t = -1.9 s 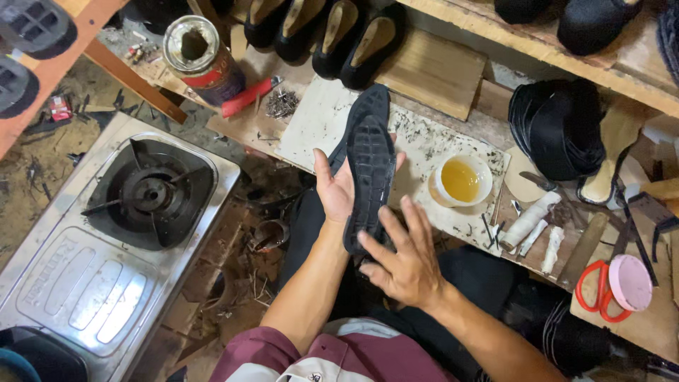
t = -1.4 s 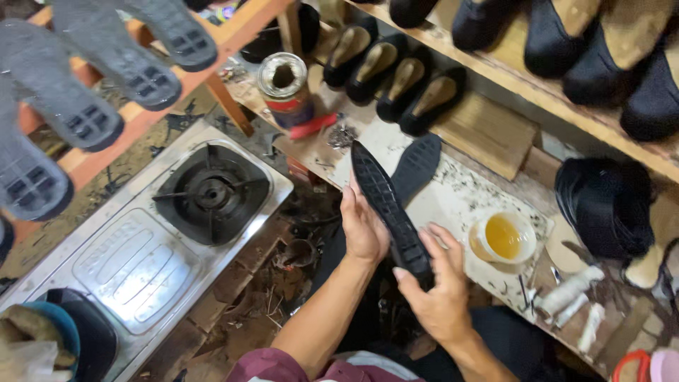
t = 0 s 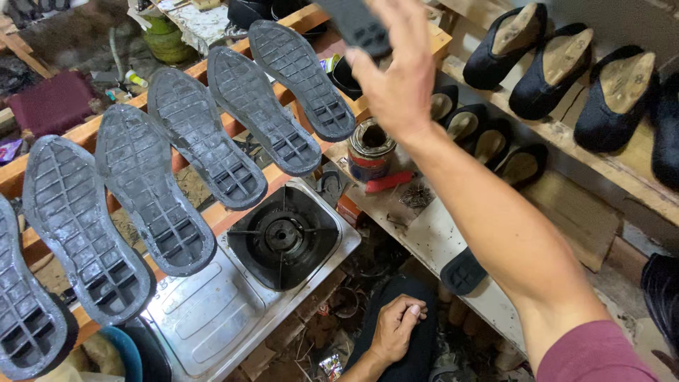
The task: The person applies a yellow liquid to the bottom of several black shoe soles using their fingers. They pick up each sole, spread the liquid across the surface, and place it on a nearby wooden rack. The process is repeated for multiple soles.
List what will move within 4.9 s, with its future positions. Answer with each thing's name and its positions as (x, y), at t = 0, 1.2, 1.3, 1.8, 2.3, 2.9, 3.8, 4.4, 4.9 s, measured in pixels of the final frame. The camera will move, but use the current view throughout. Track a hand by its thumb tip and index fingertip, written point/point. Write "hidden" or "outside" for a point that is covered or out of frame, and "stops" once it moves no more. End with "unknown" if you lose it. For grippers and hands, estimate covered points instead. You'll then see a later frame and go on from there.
black rubber shoe sole: (355, 19) (367, 100) (360, 94) (363, 119) stops
black rubber shoe sole: (465, 272) (465, 272) (465, 272) (465, 272) (465, 272) (455, 254) (462, 349) (487, 366) (486, 339)
left hand: (421, 297)/(430, 300) (427, 304)/(431, 305) (427, 303)/(431, 304) (428, 304)/(430, 305) (425, 280)/(425, 265) (461, 269)/(448, 225) (468, 349)/(474, 353) (497, 362)/(510, 347) (493, 330)/(500, 317)
right hand: (349, 48)/outside (379, 155)/(399, 123) (375, 166)/(394, 135) (384, 192)/(400, 158) (483, 358)/(487, 330) outside (570, 369)/(584, 369) (551, 381)/(546, 361) outside/(531, 378)

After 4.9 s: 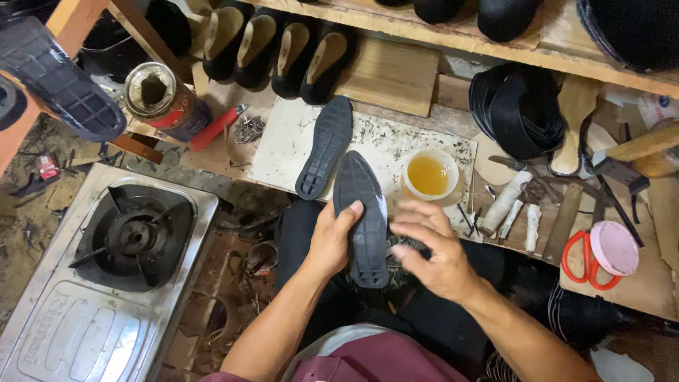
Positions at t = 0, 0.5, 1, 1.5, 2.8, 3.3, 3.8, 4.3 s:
black rubber shoe sole: (362, 218) (368, 224) (352, 218) (355, 217) (350, 178) (387, 246) (367, 225) (370, 226)
left hand: (359, 207)/(366, 193) (366, 239)/(380, 216) (350, 221)/(356, 201) (356, 243)/(362, 201) (369, 201)/(358, 166) (326, 228)/(356, 214) (369, 234)/(370, 200) (366, 229)/(376, 194)
right hand: (395, 252)/(388, 229) (406, 226)/(392, 211) (416, 213)/(413, 194) (427, 209)/(436, 203) (402, 237)/(382, 225) (448, 209)/(453, 157) (415, 201)/(425, 167) (420, 217)/(415, 201)

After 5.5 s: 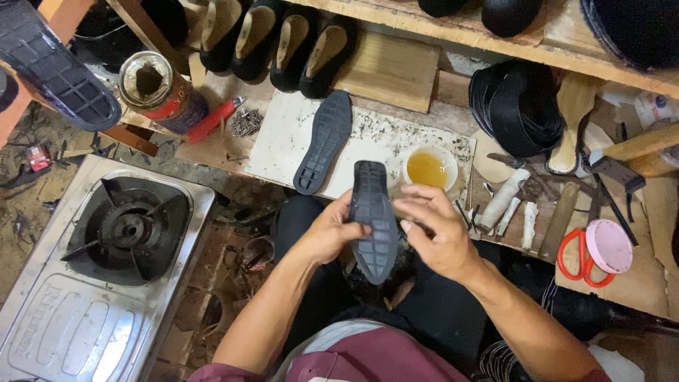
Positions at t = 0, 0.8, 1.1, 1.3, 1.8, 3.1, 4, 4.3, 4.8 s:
black rubber shoe sole: (372, 221) (367, 214) (363, 207) (375, 207) (369, 184) (358, 254) (358, 229) (357, 227) (351, 229)
left hand: (368, 233)/(380, 196) (361, 230)/(372, 192) (361, 227)/(367, 184) (373, 221)/(378, 179) (375, 200)/(364, 157) (309, 217)/(380, 210) (301, 201)/(374, 187) (301, 197)/(374, 182) (288, 206)/(369, 182)
right hand: (406, 227)/(396, 203) (412, 224)/(393, 219) (410, 221)/(388, 221) (419, 213)/(395, 204) (413, 218)/(392, 213) (403, 199)/(402, 174) (365, 269)/(361, 243) (362, 266)/(356, 241) (426, 197)/(432, 191)

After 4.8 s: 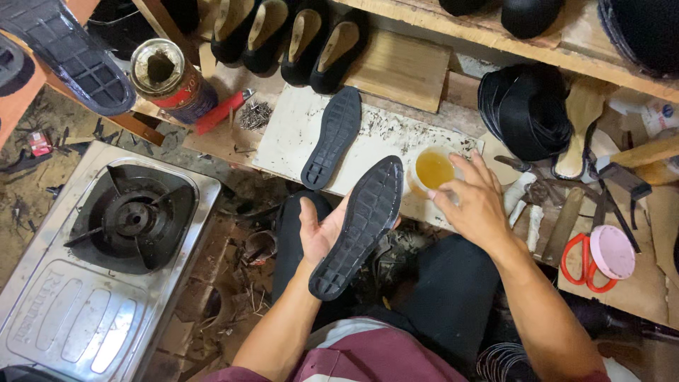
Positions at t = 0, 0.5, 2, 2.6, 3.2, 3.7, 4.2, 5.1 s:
black rubber shoe sole: (359, 226) (359, 216) (327, 169) (341, 132) outside outside (109, 1) (109, 1)
black rubber shoe sole: (332, 138) (332, 138) (332, 138) (332, 138) (332, 138) (332, 138) (332, 138) (315, 150)
left hand: (297, 200)/(377, 180) (298, 184)/(373, 169) (275, 156)/(303, 117) (282, 202)/(305, 187) (304, 198)/(316, 189) (308, 198)/(319, 189) (303, 203)/(313, 194) (316, 157)/(289, 127)
right hand: (432, 197)/(439, 192) (366, 265)/(358, 243) (337, 254)/(349, 206) (371, 168)/(388, 100) (132, 26)/outside (151, 63)/outside (323, 158)/(320, 128) (431, 198)/(441, 183)

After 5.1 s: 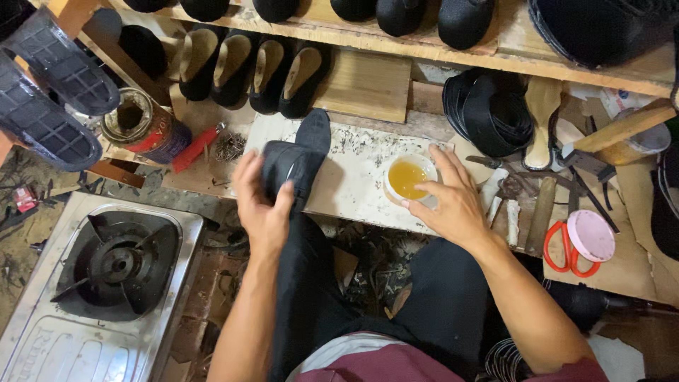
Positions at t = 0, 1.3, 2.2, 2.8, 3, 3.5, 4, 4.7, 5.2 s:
black rubber shoe sole: (286, 175) (362, 239) (364, 229) (354, 200) (353, 217) (331, 200) (343, 215) (320, 180) (342, 213)
left hand: (291, 181)/(260, 156) (360, 231)/(374, 209) (362, 219)/(373, 196) (364, 222)/(370, 198) (359, 230)/(368, 203) (339, 208)/(343, 189) (347, 218)/(352, 190) (338, 193)/(330, 169) (295, 232)/(317, 200)
right hand: (409, 206)/(418, 189) (412, 197)/(392, 183) (402, 190)/(381, 178) (389, 228)/(386, 199) (392, 216)/(378, 195) (394, 225)/(378, 224) (396, 225)/(387, 209) (382, 232)/(363, 223) (423, 201)/(428, 148)

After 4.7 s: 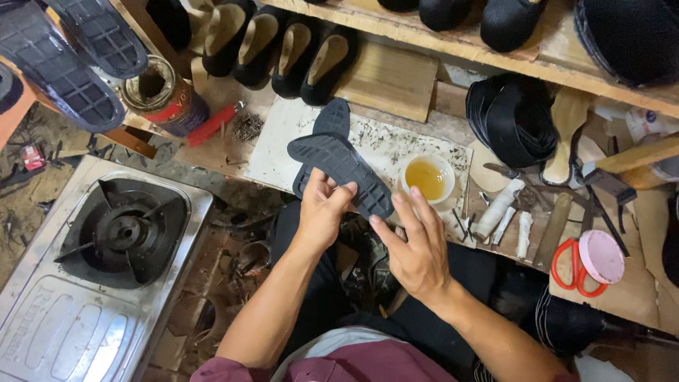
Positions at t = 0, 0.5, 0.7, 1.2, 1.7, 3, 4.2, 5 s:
black rubber shoe sole: (342, 170) (360, 206) (389, 237) (366, 218) (371, 227) (365, 226) (348, 212) (359, 193)
left hand: (353, 186)/(346, 161) (307, 220)/(331, 190) (329, 239)/(371, 223) (361, 233)/(365, 202) (364, 234)/(374, 196) (360, 239)/(372, 201) (346, 225)/(350, 190) (361, 213)/(357, 170)
right hand: (393, 230)/(376, 219) (437, 204)/(449, 150) (432, 198)/(434, 151) (410, 211)/(422, 180) (403, 233)/(394, 210) (398, 240)/(379, 225) (421, 208)/(429, 203) (409, 229)/(391, 218)

